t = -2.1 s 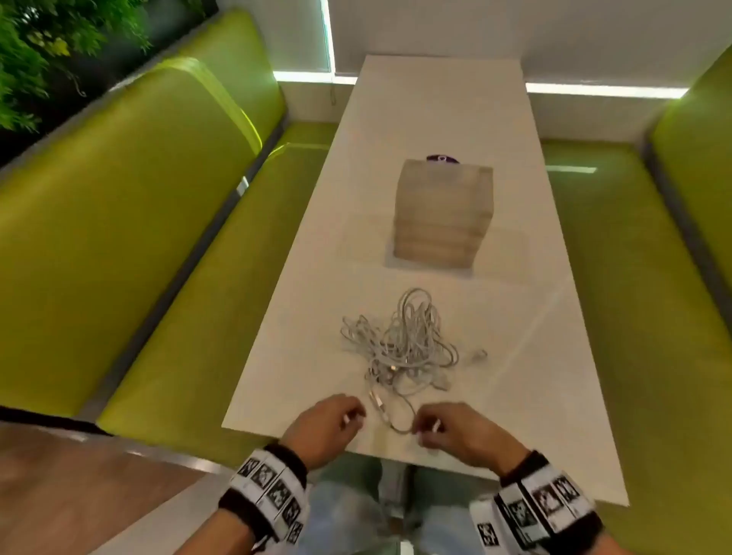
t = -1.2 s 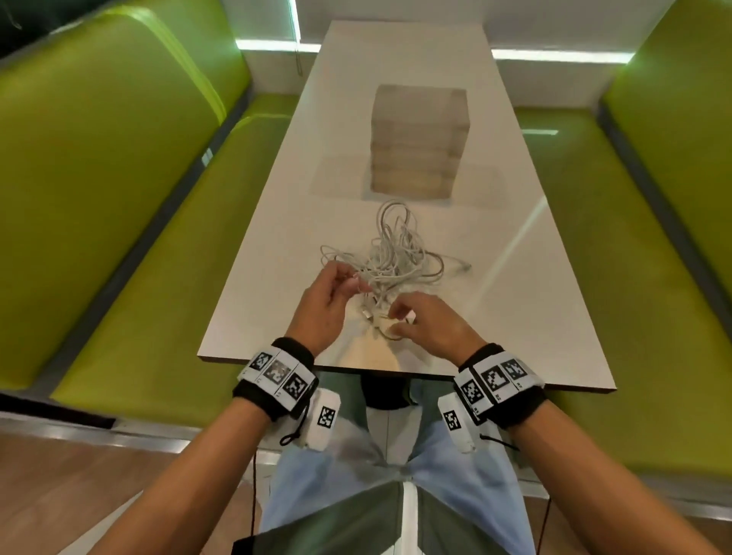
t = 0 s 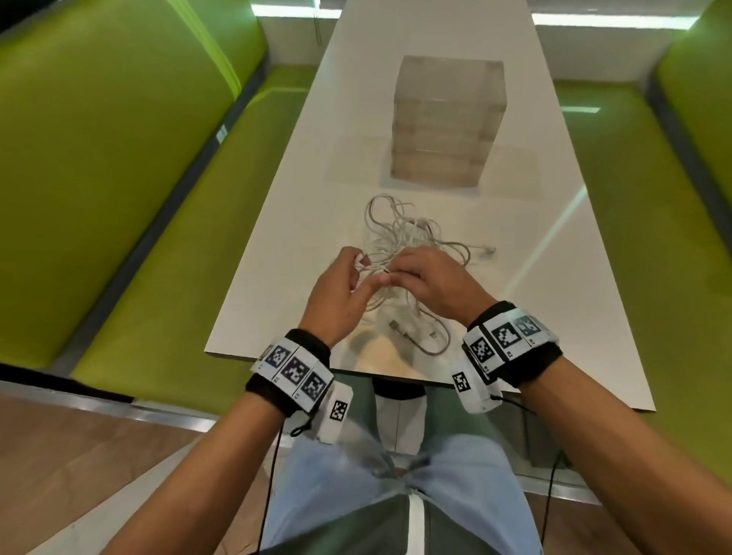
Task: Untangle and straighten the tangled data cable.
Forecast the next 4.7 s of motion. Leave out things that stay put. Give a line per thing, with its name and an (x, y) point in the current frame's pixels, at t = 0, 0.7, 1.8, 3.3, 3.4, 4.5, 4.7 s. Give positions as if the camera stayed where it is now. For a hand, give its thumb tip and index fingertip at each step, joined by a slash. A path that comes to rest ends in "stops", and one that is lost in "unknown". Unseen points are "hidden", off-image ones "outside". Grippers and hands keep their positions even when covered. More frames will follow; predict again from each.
tangled white data cables: (400, 238) (394, 248) (395, 238) (392, 252) stops
left hand: (389, 275)/(371, 267) (345, 241)/(348, 253) (403, 295)/(384, 282) (351, 249)/(343, 277) (321, 246)/(314, 274) (333, 231)/(336, 255) (296, 220)/(297, 251)
right hand: (383, 272)/(387, 284) (403, 275)/(403, 281) (392, 275)/(393, 272) (412, 258)/(423, 246) (414, 253)/(425, 245) (411, 255)/(415, 251) (409, 250)/(413, 244)

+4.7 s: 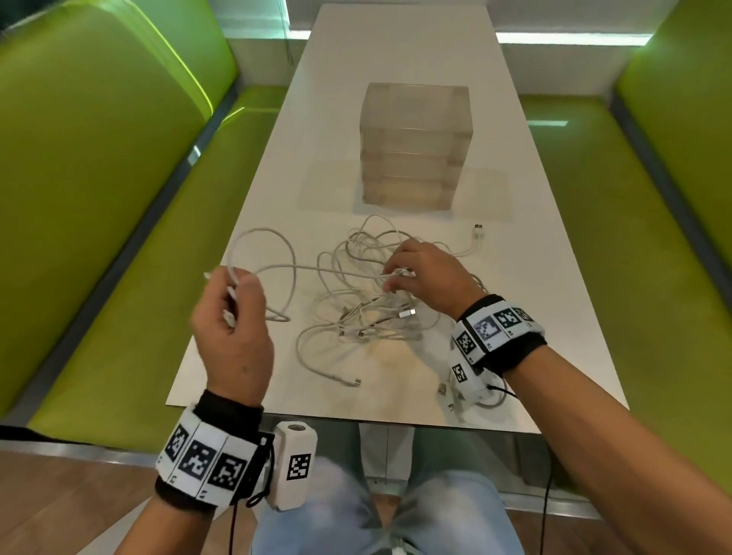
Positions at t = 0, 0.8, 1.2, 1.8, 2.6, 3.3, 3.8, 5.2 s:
tangled white data cables: (364, 286) (367, 301) (391, 304) (398, 296) (399, 297) (390, 292) (385, 289) (379, 296)
left hand: (249, 275)/(251, 308) (307, 356)/(295, 384) (266, 280)/(312, 311) (356, 320)/(376, 353) (354, 331)/(362, 321) (356, 359)/(369, 368) (386, 350)/(397, 340) (248, 276)/(267, 295)
right hand: (382, 284)/(386, 277) (411, 289)/(394, 256) (374, 396)/(360, 398) (352, 429)/(352, 327) (390, 381)/(375, 382) (459, 389)/(439, 382) (393, 340)/(404, 337) (418, 298)/(422, 311)

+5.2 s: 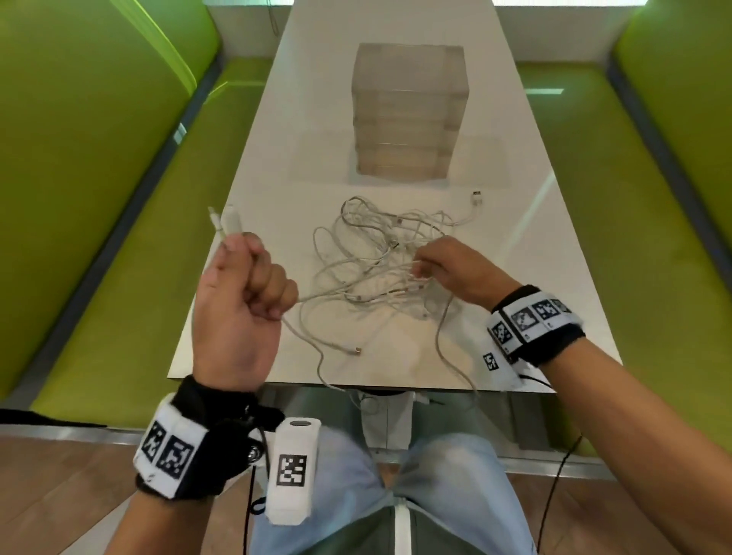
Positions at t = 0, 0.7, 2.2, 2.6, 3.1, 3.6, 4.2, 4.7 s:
tangled white data cables: (377, 261) (376, 262) (388, 270) (387, 269) (375, 274) (379, 286) (375, 271) (382, 288)
left hand: (243, 238)/(265, 257) (325, 244)/(343, 254) (281, 254)/(303, 269) (297, 264)/(319, 280) (259, 244)/(293, 266) (366, 259)/(364, 264) (272, 242)/(291, 250) (340, 249)/(340, 258)
right hand: (415, 265)/(420, 278) (389, 270)/(377, 269) (435, 314)/(432, 313) (420, 207)/(424, 203) (390, 255)/(395, 261) (367, 244)/(367, 245) (389, 220)/(390, 226) (357, 263)/(361, 261)

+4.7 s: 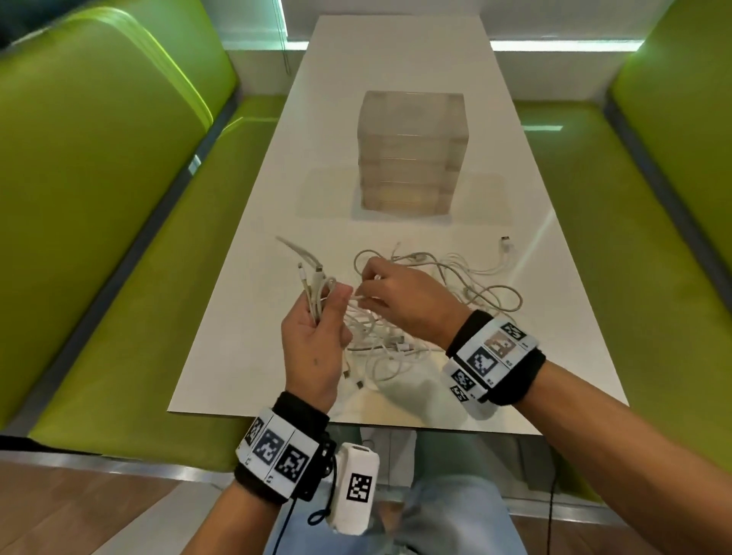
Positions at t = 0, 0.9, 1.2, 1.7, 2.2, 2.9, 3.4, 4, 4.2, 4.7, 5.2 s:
tangled white data cables: (383, 326) (436, 281) (440, 292) (423, 312) (449, 298) (452, 302) (432, 313) (426, 303) (425, 300) (419, 300) (445, 294)
left hand: (342, 288)/(342, 298) (341, 320)/(344, 333) (330, 331)/(342, 356) (274, 306)/(279, 330) (340, 327)/(351, 341) (366, 341)/(383, 334) (286, 300)/(312, 297) (286, 303)/(310, 315) (301, 309)/(332, 314) (337, 309)/(360, 320) (352, 313)/(369, 290)
right hand: (359, 300)/(363, 298) (343, 364)/(314, 258) (350, 373)/(333, 319) (364, 454)/(362, 412) (365, 338)/(364, 293) (383, 323)/(396, 306) (411, 419)/(387, 410) (423, 359)/(418, 348) (420, 337)/(415, 317) (397, 328)/(392, 303) (366, 333)/(355, 314)

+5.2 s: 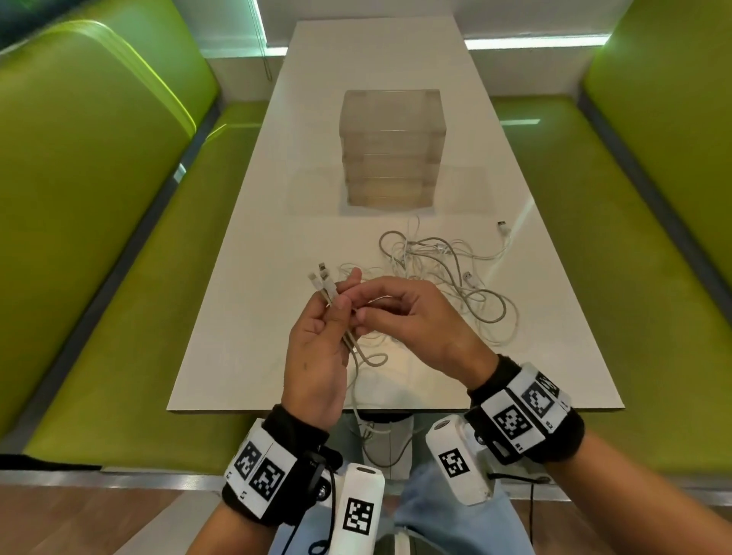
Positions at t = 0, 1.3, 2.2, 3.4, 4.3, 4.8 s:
tangled white data cables: (429, 275) (378, 295) (373, 295) (374, 309) (413, 287) (412, 305)
left hand: (342, 297)/(358, 275) (196, 276)/(235, 296) (229, 278)/(240, 297) (281, 277)/(293, 287) (264, 279)/(283, 289) (335, 315)/(342, 312)
right hand: (357, 316)/(345, 299) (400, 279)/(398, 288) (397, 276)/(395, 286) (368, 278)/(371, 283) (334, 383)/(336, 371) (392, 428)/(392, 422)

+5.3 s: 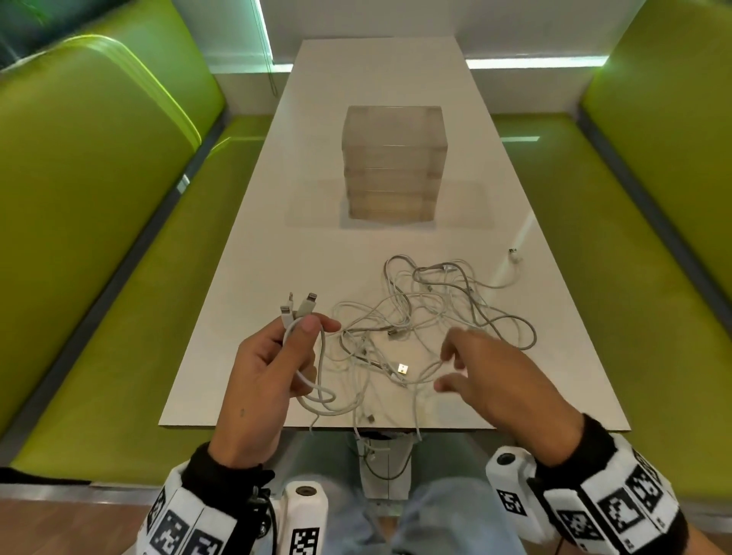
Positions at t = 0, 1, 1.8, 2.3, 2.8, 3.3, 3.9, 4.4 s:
tangled white data cables: (409, 323) (413, 321) (410, 326) (409, 323) (409, 324) (394, 328) (424, 304) (389, 317)
left hand: (308, 320)/(335, 328) (324, 318)/(353, 327) (284, 302)/(314, 313) (268, 314)/(288, 317) (248, 305)/(274, 316) (308, 317)/(321, 323) (364, 308)/(375, 305) (192, 293)/(213, 299)
right hand: (429, 381)/(437, 354) (365, 436)/(357, 425) (393, 445)/(385, 459) (378, 404)/(356, 398) (376, 402)/(375, 403) (412, 287)/(413, 288) (369, 344)/(369, 353) (433, 303)/(430, 318)

